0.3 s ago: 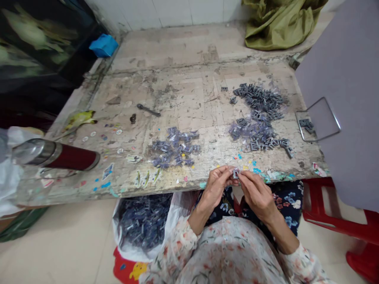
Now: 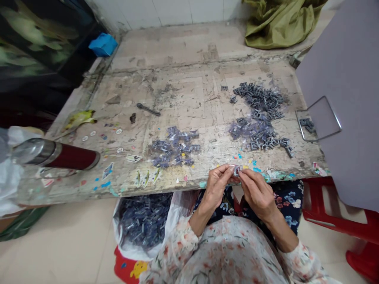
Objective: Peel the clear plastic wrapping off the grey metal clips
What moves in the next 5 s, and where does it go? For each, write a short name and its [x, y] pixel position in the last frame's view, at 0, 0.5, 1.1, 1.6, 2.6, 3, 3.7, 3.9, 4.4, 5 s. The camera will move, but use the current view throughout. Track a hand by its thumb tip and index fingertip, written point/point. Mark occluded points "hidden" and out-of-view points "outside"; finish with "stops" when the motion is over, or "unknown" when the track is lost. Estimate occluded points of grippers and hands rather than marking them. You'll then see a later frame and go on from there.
grey metal clip: [236, 170] [236, 171] [238, 168] [238, 170] [237, 168] [237, 170] [238, 171] [237, 173] [233, 160] [198, 141]
small clear plastic wrapper: [235, 170] [235, 171] [238, 167] [238, 170] [237, 167] [237, 170] [238, 171] [237, 173] [233, 160] [198, 141]
left hand: [237, 168]/[241, 169] [237, 169]/[239, 169] [236, 172]/[242, 166] [235, 174]/[243, 168] [235, 170]/[240, 167] [234, 174]/[240, 169] [237, 176]/[239, 174] [236, 175]/[240, 175] [218, 157]/[219, 150] [202, 147]/[201, 137]
right hand: [243, 182]/[238, 172] [243, 182]/[238, 173] [242, 177]/[240, 172] [240, 177]/[239, 168] [243, 174]/[237, 166] [241, 173]/[237, 171] [242, 175]/[238, 174] [241, 177]/[237, 175] [238, 159]/[235, 160] [256, 146]/[256, 145]

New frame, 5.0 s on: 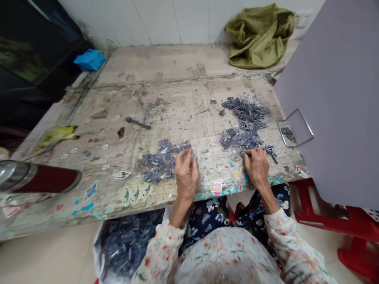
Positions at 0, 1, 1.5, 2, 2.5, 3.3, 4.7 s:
grey metal clip: [244, 154] [237, 176] [247, 175] [245, 170] [240, 173] [243, 177] [243, 176]
small clear plastic wrapper: hidden hidden [229, 148] [239, 169] [237, 171] [241, 177] [242, 176]
left hand: [195, 159]/[194, 150] [238, 174]/[239, 184] [238, 158]/[237, 156] [240, 171]/[241, 169] [240, 170]/[239, 171] [242, 174]/[242, 177] [239, 183]/[246, 175]
right hand: [245, 154]/[245, 153] [242, 181]/[238, 177] [249, 172]/[247, 174] [247, 167]/[245, 169] [241, 172]/[240, 174] [249, 184]/[244, 177] [242, 184]/[242, 173]

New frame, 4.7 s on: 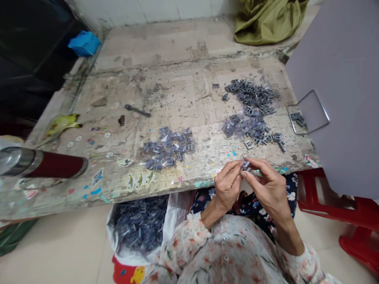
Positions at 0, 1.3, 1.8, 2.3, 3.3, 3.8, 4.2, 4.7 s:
grey metal clip: [246, 165] [236, 164] [236, 166] [213, 149] [203, 138] stops
small clear plastic wrapper: [245, 165] [236, 164] [236, 166] [213, 149] [203, 138] stops
grey metal clip: [249, 144] [249, 144] [249, 144] [250, 144] [255, 154] [253, 155] [249, 162] [245, 166]
small clear plastic wrapper: hidden hidden hidden hidden [237, 136] [246, 159] [245, 163] [244, 166]
left hand: [241, 172]/[249, 163] [234, 167]/[239, 164] [233, 170]/[239, 163] [213, 155]/[215, 146] [238, 142]/[241, 141] [249, 159]/[249, 160] [246, 161]/[246, 167] [247, 164]/[248, 168]
right hand: [244, 173]/[244, 162] [242, 168]/[239, 163] [240, 169]/[238, 168] [251, 151]/[251, 147] [252, 156]/[252, 154] [251, 157]/[251, 156] [253, 168]/[247, 162] [250, 175]/[246, 165]

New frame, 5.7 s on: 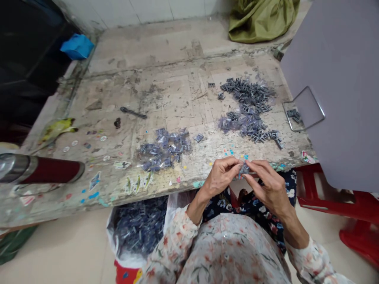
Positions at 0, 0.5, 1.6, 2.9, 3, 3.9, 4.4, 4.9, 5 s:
grey metal clip: [243, 169] [244, 169] [235, 162] [192, 141] hidden hidden hidden hidden hidden
small clear plastic wrapper: [243, 169] [244, 169] [235, 162] [192, 141] hidden hidden hidden hidden hidden
small clear plastic wrapper: hidden hidden hidden hidden hidden [232, 150] [235, 155] stops
left hand: [244, 165]/[246, 170] [247, 170]/[247, 177] [234, 165]/[237, 163] [195, 147]/[194, 137] [182, 143]/[172, 130] [226, 151]/[232, 153] [236, 153]/[237, 155] stops
right hand: [248, 176]/[244, 162] [248, 176]/[244, 168] [241, 165]/[237, 161] [251, 142]/[249, 137] [249, 136]/[248, 130] [239, 144]/[236, 142] [250, 157]/[246, 151] [256, 144]/[255, 141] [257, 146]/[255, 142]

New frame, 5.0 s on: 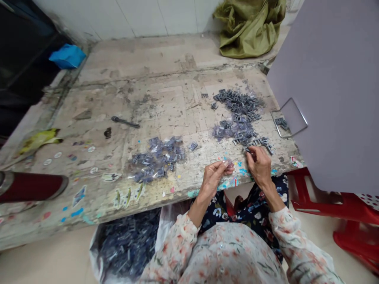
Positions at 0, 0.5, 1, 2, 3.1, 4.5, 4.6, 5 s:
grey metal clip: [246, 150] [243, 156] [241, 158] [235, 159] [234, 161] [236, 164] stops
right hand: [250, 153]/[248, 150] [249, 160]/[245, 155] [245, 161]/[243, 157] [239, 162]/[236, 155] [233, 165]/[231, 156] [240, 167]/[234, 161] [239, 166]/[234, 161] [240, 166]/[239, 160]

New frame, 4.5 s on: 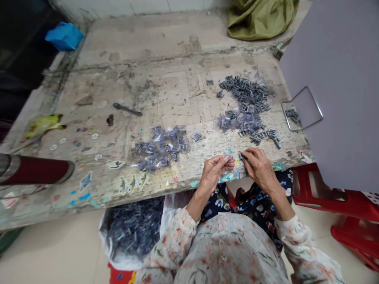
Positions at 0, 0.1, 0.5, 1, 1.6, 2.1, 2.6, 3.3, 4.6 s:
grey metal clip: [241, 156] [241, 155] [244, 156] [246, 161] [243, 162] [254, 155] [242, 156] [234, 164] [233, 164]
small clear plastic wrapper: [230, 161] [231, 161] [231, 162] [231, 162] [232, 162] [231, 162] [221, 158] [233, 164] [233, 164]
left hand: [231, 157]/[232, 160] [231, 158]/[233, 160] [232, 158]/[233, 161] [232, 159]/[234, 162] [232, 158]/[234, 161] [231, 158]/[234, 161] [221, 155]/[221, 155] [234, 162]/[236, 167] [230, 166]/[238, 163]
right hand: [245, 160]/[239, 153] [244, 158]/[239, 154] [245, 158]/[245, 153] [254, 163]/[246, 157] [243, 165]/[239, 156] [257, 159]/[253, 155] [242, 159]/[238, 154] [240, 173]/[234, 165] [234, 171]/[236, 155]

